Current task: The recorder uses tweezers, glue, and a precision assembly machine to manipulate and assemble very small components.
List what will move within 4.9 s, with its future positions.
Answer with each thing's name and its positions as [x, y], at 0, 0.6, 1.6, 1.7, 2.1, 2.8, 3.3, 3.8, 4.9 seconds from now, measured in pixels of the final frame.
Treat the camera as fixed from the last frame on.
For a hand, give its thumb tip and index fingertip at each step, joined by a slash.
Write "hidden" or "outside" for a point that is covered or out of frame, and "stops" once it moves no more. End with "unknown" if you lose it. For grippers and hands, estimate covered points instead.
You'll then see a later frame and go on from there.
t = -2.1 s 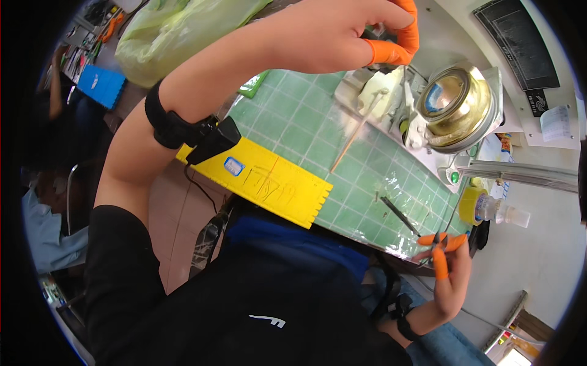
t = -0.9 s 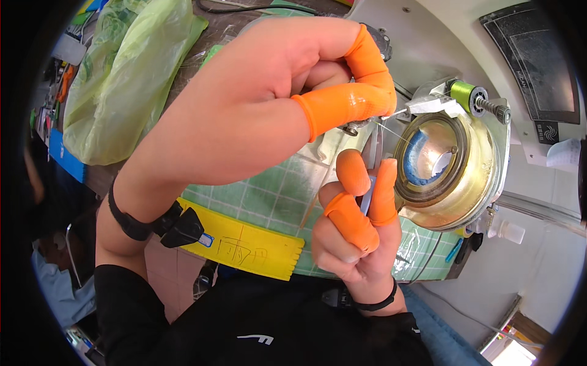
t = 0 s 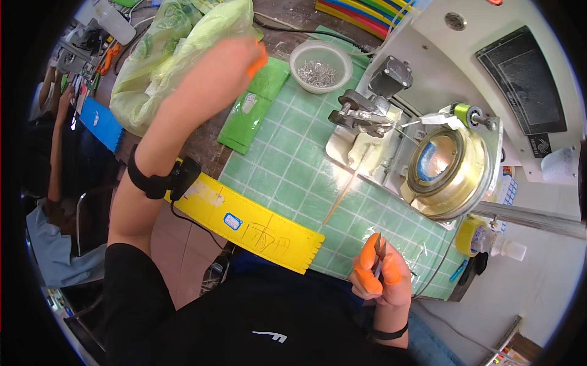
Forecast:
blue-handled thread snips: [378, 257] [408, 242] [406, 249] stops
white glue bottle with teal nozzle: [512, 249] [512, 249] [512, 249] [512, 249] [512, 249] [512, 249] [512, 249] [512, 249] [536, 226]
left hand: [258, 61]/[259, 53] [214, 128]/[215, 113] [344, 118]/[375, 90] [346, 118]/[379, 88] [363, 134]/[379, 132] [407, 126]/[401, 111] [392, 147]/[399, 136] [402, 162]/[412, 145] [383, 165]/[380, 148]
right hand: [397, 257]/[366, 265] [400, 243]/[406, 234] [392, 129]/[388, 127] [395, 129]/[390, 127] [411, 125]/[403, 118] [415, 132]/[407, 122] [410, 152]/[404, 138] [400, 261]/[370, 248] [561, 259]/[558, 195]

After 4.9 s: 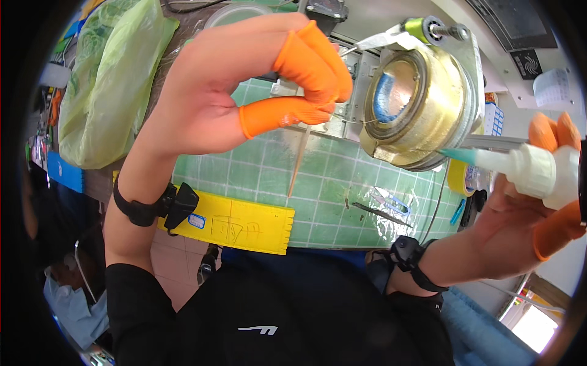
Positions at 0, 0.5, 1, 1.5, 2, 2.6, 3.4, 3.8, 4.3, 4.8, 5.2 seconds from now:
long flat black tool: [381, 214] [381, 214] [381, 214] [381, 214] [381, 214] [374, 226] [488, 148] [465, 148] [454, 169] [375, 225] [378, 213]
white glue bottle with teal nozzle: [548, 174] [510, 114] [509, 111] [551, 241] [513, 184] stops
small metal hook tied with thin line: [336, 115] [344, 115] [343, 114] hidden hidden hidden [347, 110] [344, 108] [345, 115] [344, 118] [320, 97]
left hand: [319, 120]/[309, 100] [323, 124]/[318, 101] [324, 123]/[316, 102] [272, 107]/[272, 93] [273, 82]/[274, 71] [304, 100]/[306, 91] [325, 116]/[312, 100] [329, 113]/[329, 93] [326, 119]/[316, 102] [324, 109]/[319, 98] [306, 109]/[308, 95]
right hand: [580, 217]/[563, 130] [541, 124]/[517, 81] [553, 139]/[521, 70] [555, 242]/[557, 228] [512, 207]/[516, 204] [379, 231]/[383, 223] [502, 184]/[516, 114] [470, 147]/[486, 104] [467, 181]/[477, 119] [396, 234]/[397, 228] [391, 220]/[398, 208]

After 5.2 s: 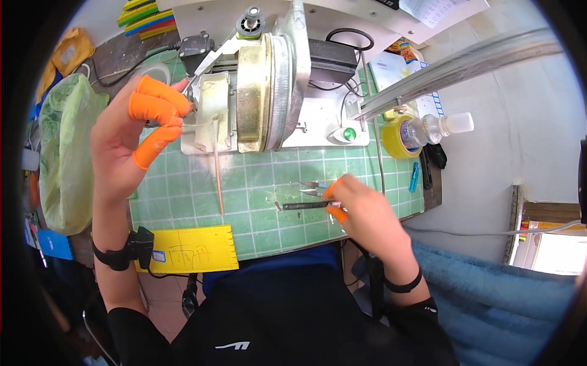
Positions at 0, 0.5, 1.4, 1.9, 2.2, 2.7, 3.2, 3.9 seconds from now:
small metal hook tied with thin line: [185, 124] hidden hidden [265, 313] [277, 301] [278, 306] [265, 308] [200, 306]
left hand: [180, 137]/[174, 127] [202, 125]/[196, 125] [114, 363]/[100, 363] [259, 321]/[245, 316] [273, 313]/[258, 304] [265, 305]/[253, 299] [253, 311]/[236, 300] [187, 309]/[171, 295]
right hand: [332, 208]/[332, 194] [414, 115]/[425, 106] [232, 301]/[209, 282] [311, 331]/[268, 279] [277, 300]/[274, 286] [273, 308]/[275, 293] [271, 309]/[266, 295] [223, 304]/[203, 299]

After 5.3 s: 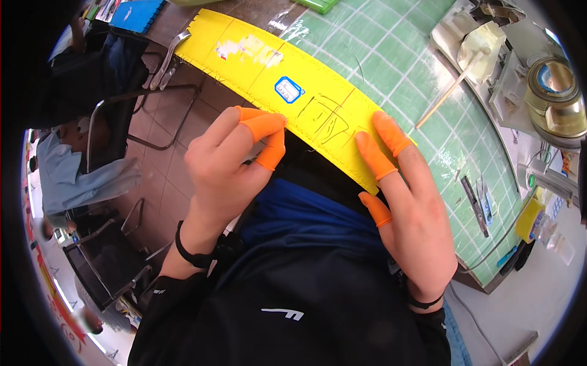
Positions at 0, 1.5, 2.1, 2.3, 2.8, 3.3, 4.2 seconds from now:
small bare metal hook: hidden hidden hidden hidden outside outside [529, 29]
left hand: [273, 132]/[274, 118] outside outside outside outside outside unknown
right hand: [376, 199]/[364, 141] [436, 176]/[443, 156] [445, 162]/[450, 143] [446, 159]/[453, 150] [445, 158]/[453, 152] [442, 164]/[449, 144] [490, 153]/[520, 110]

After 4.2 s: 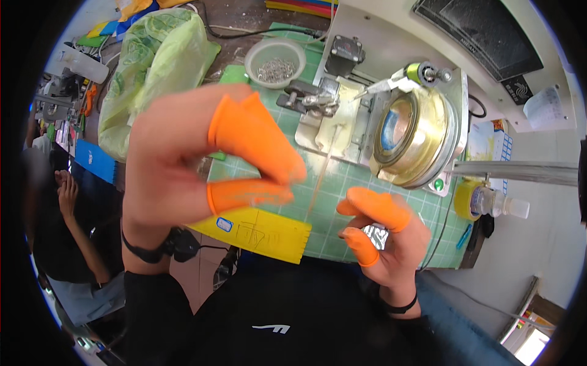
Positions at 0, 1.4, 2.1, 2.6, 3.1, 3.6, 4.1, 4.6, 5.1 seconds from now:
small bare metal hook: [293, 187] [330, 121] [342, 96] [340, 95] [335, 100] [334, 99] [340, 97] [342, 107] hidden
left hand: [285, 188]/[282, 159] [256, 108]/[260, 98] [317, 100]/[329, 90] [313, 103]/[325, 90] [307, 113]/[323, 88] [300, 128]/[328, 109] [308, 128]/[327, 111] [311, 128]/[328, 114] [293, 135]/[316, 118]
right hand: [336, 229]/[347, 194] [306, 160]/[325, 135] [347, 119]/[345, 109] [348, 114]/[346, 104] [342, 110]/[347, 106] [341, 113]/[350, 104] [347, 114]/[348, 105] [365, 113]/[347, 98] [355, 122]/[344, 103]

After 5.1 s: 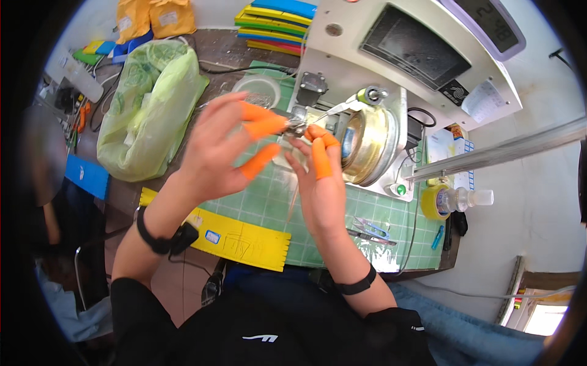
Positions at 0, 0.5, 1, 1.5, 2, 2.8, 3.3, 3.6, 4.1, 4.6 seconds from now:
left hand: [271, 152]/[288, 135] [256, 163]/[263, 150] [329, 224]/[349, 210] [369, 236]/[376, 222] [454, 303]/[463, 272] [265, 129]/[277, 110] [351, 132]/[353, 118] [274, 140]/[288, 122] [247, 123]/[254, 109] [244, 127]/[255, 114]
right hand: [320, 140]/[310, 126] [285, 174]/[305, 136] [535, 190]/[543, 179] [554, 210]/[552, 201] [417, 287]/[426, 263] [394, 164]/[395, 157] [374, 147]/[377, 136] [404, 166]/[408, 159] [402, 170]/[406, 164] [400, 178]/[402, 172]

